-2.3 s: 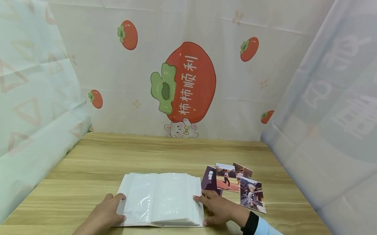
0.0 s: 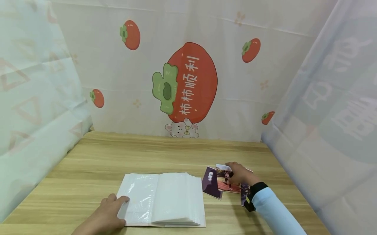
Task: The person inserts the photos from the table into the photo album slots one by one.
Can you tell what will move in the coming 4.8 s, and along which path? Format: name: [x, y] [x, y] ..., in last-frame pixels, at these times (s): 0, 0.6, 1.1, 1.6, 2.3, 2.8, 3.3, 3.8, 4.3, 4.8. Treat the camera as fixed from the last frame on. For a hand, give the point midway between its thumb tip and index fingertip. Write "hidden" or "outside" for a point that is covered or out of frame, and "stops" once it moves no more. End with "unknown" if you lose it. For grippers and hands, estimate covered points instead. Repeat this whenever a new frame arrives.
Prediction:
photo of a person on a red running track: [227, 178] [228, 178] [228, 177] [227, 176] [225, 174] [220, 168] [205, 163] [193, 161] [181, 159] [172, 157]
left hand: [123, 214] [123, 213] [123, 214] [123, 214] [124, 213] [124, 214] [124, 213] [127, 214] [126, 211] [128, 207]
right hand: [224, 174] [226, 172] [227, 171] [228, 165] [228, 163] [225, 158] [211, 154] [199, 152] [187, 150] [178, 148]

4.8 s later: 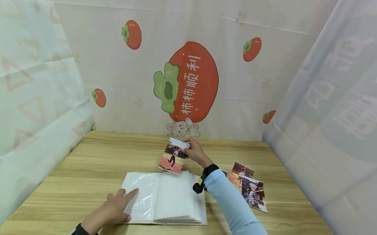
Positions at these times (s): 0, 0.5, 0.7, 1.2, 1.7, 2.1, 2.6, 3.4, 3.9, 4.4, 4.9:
photo of a person on a red running track: [174, 156] [164, 154] [160, 153] [158, 154] [153, 157] [155, 155] [153, 160] [150, 163] [149, 165] [147, 166] [145, 171]
left hand: [130, 205] [130, 209] [130, 210] [130, 212] stops
right hand: [180, 147] [170, 145] [169, 146] [167, 149] [163, 152] [164, 151] [162, 152] [155, 154] [154, 156] [152, 156] [151, 161]

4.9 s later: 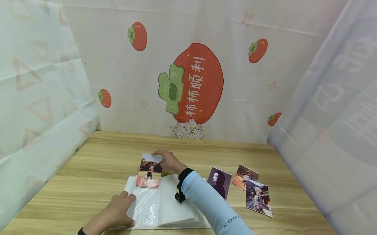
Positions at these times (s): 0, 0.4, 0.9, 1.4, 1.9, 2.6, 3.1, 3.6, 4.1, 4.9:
photo of a person on a red running track: [149, 172] [148, 176] [146, 182] [145, 189] [144, 194] [143, 200] [143, 201] [147, 197] stops
right hand: [154, 161] [152, 164] [149, 169] [148, 174] [148, 178] [147, 181] [146, 181] [155, 177] [170, 184] [188, 197]

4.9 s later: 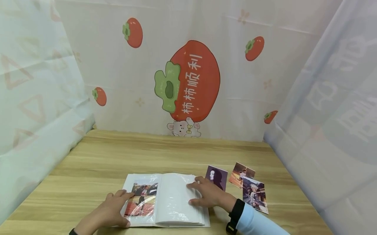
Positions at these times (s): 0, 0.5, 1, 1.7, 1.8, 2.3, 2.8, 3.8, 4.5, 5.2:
left hand: [129, 211] [130, 211] [131, 210] [137, 210] [141, 211] [156, 221] [162, 227] stops
right hand: [185, 195] [188, 197] [189, 197] [189, 197] [189, 197] [190, 196] [189, 196] [190, 194] [211, 176] [218, 178]

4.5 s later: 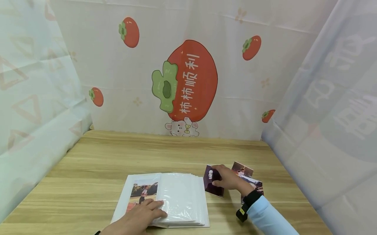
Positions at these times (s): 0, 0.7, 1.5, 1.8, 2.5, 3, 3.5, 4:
dark purple portrait photo: [214, 180] [214, 180] [214, 180] [215, 179] [215, 179] [216, 178] [216, 175] [217, 172]
left hand: [160, 229] [160, 227] [155, 222] [156, 222] [160, 223] [165, 223] [166, 223] [171, 217]
right hand: [209, 176] [217, 177] [216, 172] [217, 169] [216, 168] [216, 167] [217, 164] [218, 159]

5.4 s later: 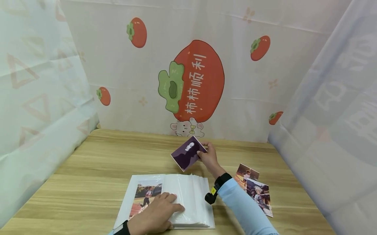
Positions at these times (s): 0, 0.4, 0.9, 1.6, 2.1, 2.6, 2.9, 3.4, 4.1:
dark purple portrait photo: [189, 154] [185, 156] [186, 159] [185, 160] [185, 161] [185, 163] [184, 165] [183, 168] [184, 173]
right hand: [197, 149] [193, 151] [193, 151] [190, 149] [188, 150] [187, 152] [186, 154] [185, 156] [184, 162]

